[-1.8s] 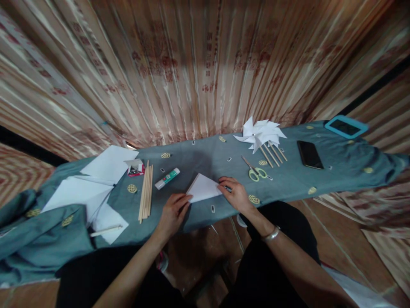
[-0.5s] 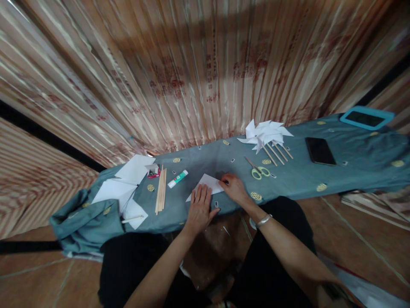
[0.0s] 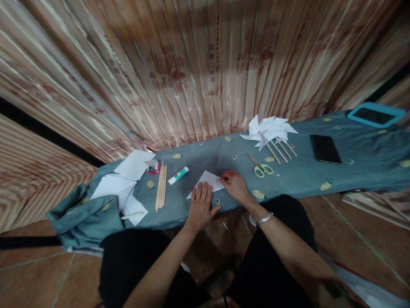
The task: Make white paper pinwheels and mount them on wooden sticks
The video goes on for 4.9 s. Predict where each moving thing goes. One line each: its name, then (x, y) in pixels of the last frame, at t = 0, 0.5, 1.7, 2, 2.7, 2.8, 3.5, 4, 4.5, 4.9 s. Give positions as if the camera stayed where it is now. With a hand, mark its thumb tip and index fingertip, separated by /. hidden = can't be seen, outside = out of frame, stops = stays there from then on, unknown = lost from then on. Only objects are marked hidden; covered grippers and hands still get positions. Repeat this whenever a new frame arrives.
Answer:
white square paper sheet: (207, 182) (208, 182) (208, 184) (226, 167) (214, 192) (213, 192) (214, 195) (210, 193) stops
left hand: (220, 206)/(212, 187) (220, 207)/(212, 188) (194, 215)/(188, 196) (210, 202)/(210, 183) (205, 204)/(213, 199) (204, 206)/(211, 199) (204, 201)/(201, 190) (225, 218)/(223, 199) stops
right hand: (221, 178)/(221, 181) (217, 188)/(222, 173) (227, 182)/(226, 182) (236, 180)/(234, 181) (230, 192)/(219, 187) (228, 195)/(219, 190) (229, 190)/(228, 193) (226, 190)/(227, 194) stops

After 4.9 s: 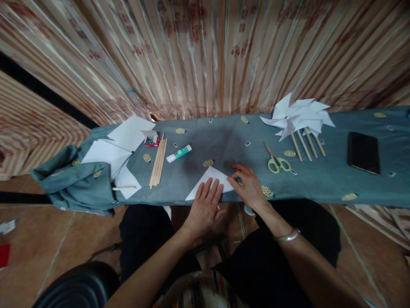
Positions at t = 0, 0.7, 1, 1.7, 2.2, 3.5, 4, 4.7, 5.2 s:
white square paper sheet: (211, 181) (211, 180) (211, 180) (214, 184) (214, 185) (213, 187) (223, 167) (220, 174) (214, 170)
left hand: (224, 210)/(223, 186) (224, 210)/(223, 186) (222, 210)/(222, 186) (200, 210)/(203, 190) (190, 210)/(192, 191) (186, 202)/(184, 183) (205, 174)/(207, 177) (208, 181)/(204, 178) (201, 176)/(197, 176)
right hand: (229, 177)/(231, 182) (228, 177)/(230, 182) (223, 184)/(228, 179) (243, 187)/(243, 180) (248, 186)/(244, 181) (231, 182)/(230, 181) (246, 172)/(245, 171) (277, 162)/(274, 156) (275, 163)/(278, 160)

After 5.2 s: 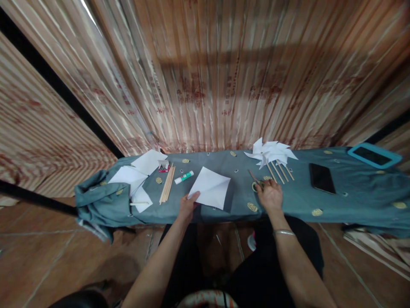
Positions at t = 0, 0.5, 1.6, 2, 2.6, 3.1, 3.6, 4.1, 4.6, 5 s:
white square paper sheet: (211, 188) (207, 187) (205, 179) stops
green-handled scissors: (256, 183) (247, 188) (226, 206) stops
left hand: (201, 192)/(199, 193) (198, 190)/(195, 190) (196, 184)/(194, 185) (196, 184)/(195, 185) stops
right hand: (257, 185)/(260, 183) (249, 191)/(249, 189) (225, 208)/(220, 212) (224, 208)/(220, 213) (223, 208)/(220, 213) stops

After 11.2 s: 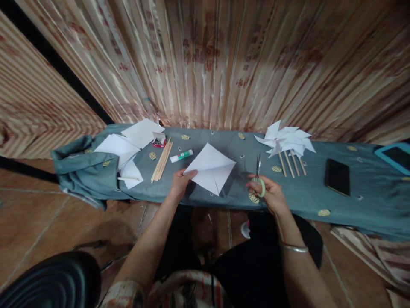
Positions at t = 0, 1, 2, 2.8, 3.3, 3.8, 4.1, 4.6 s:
white square paper sheet: (210, 169) (220, 179) (212, 165) (200, 155) stops
green-handled scissors: (258, 177) (243, 173) (232, 172) (222, 194) (220, 192) stops
left hand: (199, 171)/(197, 171) (211, 173)/(207, 172) (221, 180)/(218, 174) (206, 164)/(202, 162) stops
right hand: (249, 183)/(248, 178) (240, 178)/(241, 169) (225, 176)/(228, 169) (216, 199)/(216, 204) (213, 197)/(216, 204) (213, 196)/(214, 202) stops

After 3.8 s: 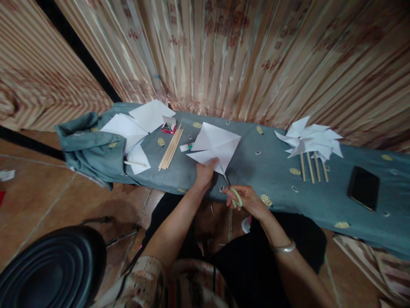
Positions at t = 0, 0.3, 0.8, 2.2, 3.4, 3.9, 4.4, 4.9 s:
white square paper sheet: (214, 148) (214, 148) (213, 147) (219, 151) (222, 152) (224, 153) stops
left hand: (220, 158)/(216, 155) (219, 158)/(215, 155) (219, 158)/(215, 155) (221, 164)/(218, 160) (223, 167)/(221, 161) (224, 168)/(222, 162) stops
right hand: (224, 193)/(224, 199) (224, 193)/(223, 197) (223, 194)/(223, 196) (224, 194)/(223, 193) (224, 192)/(224, 192) stops

